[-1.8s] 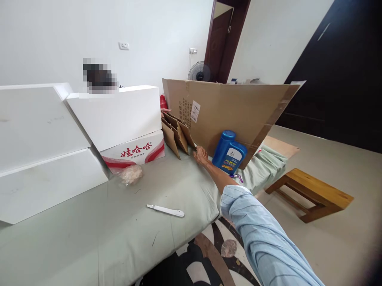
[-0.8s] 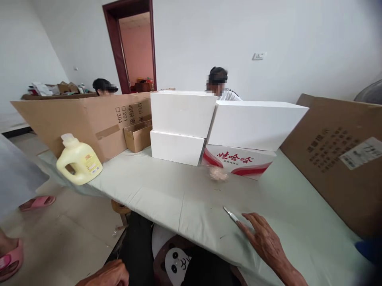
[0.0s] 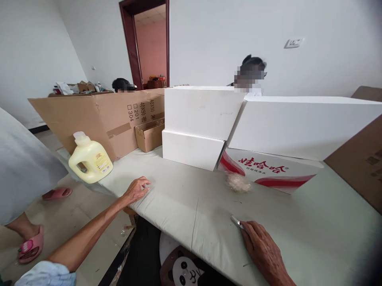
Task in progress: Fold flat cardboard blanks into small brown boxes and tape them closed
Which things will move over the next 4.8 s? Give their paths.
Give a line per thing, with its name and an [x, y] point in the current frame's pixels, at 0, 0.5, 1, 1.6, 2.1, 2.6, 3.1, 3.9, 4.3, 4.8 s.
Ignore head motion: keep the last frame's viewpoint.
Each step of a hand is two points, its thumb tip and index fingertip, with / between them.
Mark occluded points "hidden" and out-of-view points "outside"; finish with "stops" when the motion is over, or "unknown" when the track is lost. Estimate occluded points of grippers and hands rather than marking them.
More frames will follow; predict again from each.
small brown cardboard box: [150, 135] [155, 136] [154, 139] [166, 200] [200, 243] [191, 225] [191, 223] [191, 227] [192, 247] [190, 225]
left hand: [148, 188]/[151, 186] [145, 140]/[146, 129] [145, 139]/[144, 139] [139, 190]/[137, 194] [165, 220]/[169, 223] [157, 216]/[163, 185] [159, 218]/[164, 186] [158, 197]/[162, 187] [159, 205]/[162, 207] [158, 234]/[156, 192]
right hand: [243, 230]/[239, 226] [241, 229]/[238, 222] [242, 228]/[238, 223] [250, 228]/[246, 225] [224, 258]/[231, 214] [210, 253]/[216, 196] [218, 204]/[221, 187] outside/[231, 223] [221, 252]/[223, 220] [221, 224]/[218, 218]

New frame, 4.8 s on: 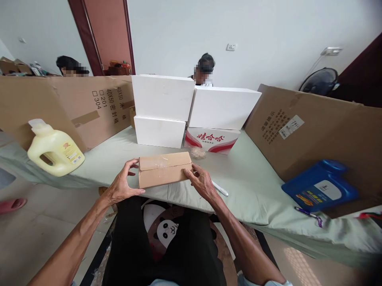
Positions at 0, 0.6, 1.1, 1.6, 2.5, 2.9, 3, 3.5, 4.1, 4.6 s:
white utility knife: [219, 188] [210, 181] [211, 167] [180, 178] [177, 175] [199, 168] [204, 167] [205, 185] hidden hidden
small brown cardboard box: [165, 170] [164, 173] [167, 174] [168, 177] [166, 177] [165, 177] [165, 175] [166, 176] [160, 176] [159, 176]
left hand: [144, 189]/[138, 162] [145, 192]/[138, 173] [146, 194]/[141, 176] [148, 196]/[144, 178] [148, 196]/[144, 177] [146, 195]/[142, 178] [146, 195]/[142, 175] [145, 195]/[147, 171] [142, 195]/[143, 163] [148, 161]/[152, 159]
right hand: [184, 169]/[184, 170] [212, 185]/[212, 184] [213, 172]/[211, 175] [190, 179]/[183, 178] [184, 173]/[187, 180] [198, 166]/[207, 173] [209, 165]/[211, 170] [209, 185]/[208, 185] [172, 177]/[172, 167] [170, 174]/[170, 165]

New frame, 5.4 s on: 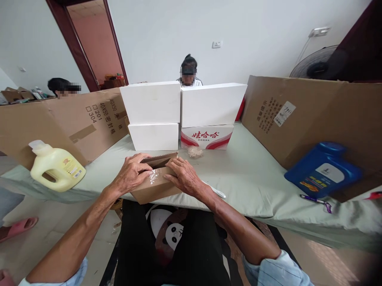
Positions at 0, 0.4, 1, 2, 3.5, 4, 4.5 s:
small brown cardboard box: [155, 180] [155, 178] [154, 181] [153, 179] [157, 175] [157, 176] [281, 131]
left hand: [152, 170]/[154, 174] [143, 165]/[147, 165] [143, 173]/[146, 173] [127, 196]/[141, 169] [139, 167]/[120, 156] unknown
right hand: [163, 176]/[165, 168] [163, 177]/[166, 171] [167, 189]/[170, 180] [173, 186]/[171, 167] [176, 184]/[175, 183] [182, 196]/[187, 201] [260, 169]/[260, 184]

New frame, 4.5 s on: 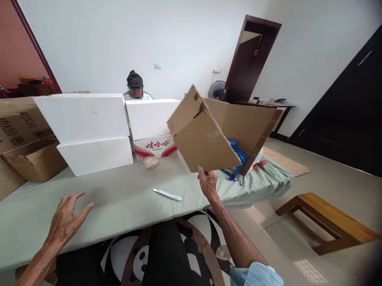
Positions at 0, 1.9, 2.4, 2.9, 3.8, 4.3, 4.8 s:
small brown cardboard box: [202, 135] [186, 138] stops
small brown cardboard box: [36, 160] [36, 160] [36, 160] [36, 160] [36, 160] [36, 160] [46, 150]
right hand: [197, 166]/[200, 177] [188, 155]/[188, 153] [175, 178]/[175, 177] [164, 198]/[166, 198] [167, 194]/[168, 196] [155, 183]/[157, 184] [157, 182]/[158, 181]

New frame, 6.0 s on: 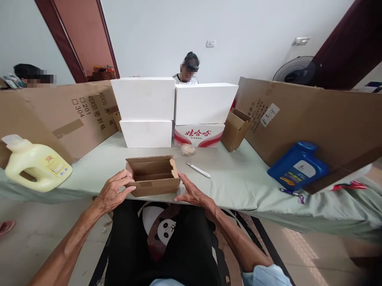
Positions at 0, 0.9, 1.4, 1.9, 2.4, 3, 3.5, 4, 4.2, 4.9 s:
white utility knife: [199, 170] [199, 170] [198, 169] [197, 168] [201, 163] [179, 172] [178, 175] [175, 174] [175, 171] [201, 157]
left hand: [133, 183]/[133, 185] [129, 193]/[137, 177] [134, 189]/[130, 166] [137, 196]/[127, 171] [136, 200]/[127, 176] [136, 201]/[130, 178] [136, 201]/[131, 179] [136, 202]/[131, 179] [137, 201]/[131, 179] [137, 201]/[132, 174]

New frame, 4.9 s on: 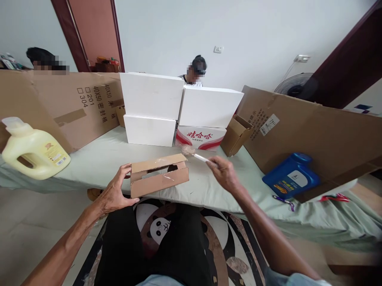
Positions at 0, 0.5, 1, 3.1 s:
white utility knife: [204, 159] [194, 181] [194, 181] hidden
small brown cardboard box: [159, 175] [160, 175] [157, 178] [149, 177]
left hand: [138, 196]/[135, 169] [139, 196]/[139, 166] [139, 174]/[141, 171] unknown
right hand: [206, 163]/[206, 167] [195, 169]/[192, 166] [175, 175]/[173, 174] [162, 184]/[167, 180]

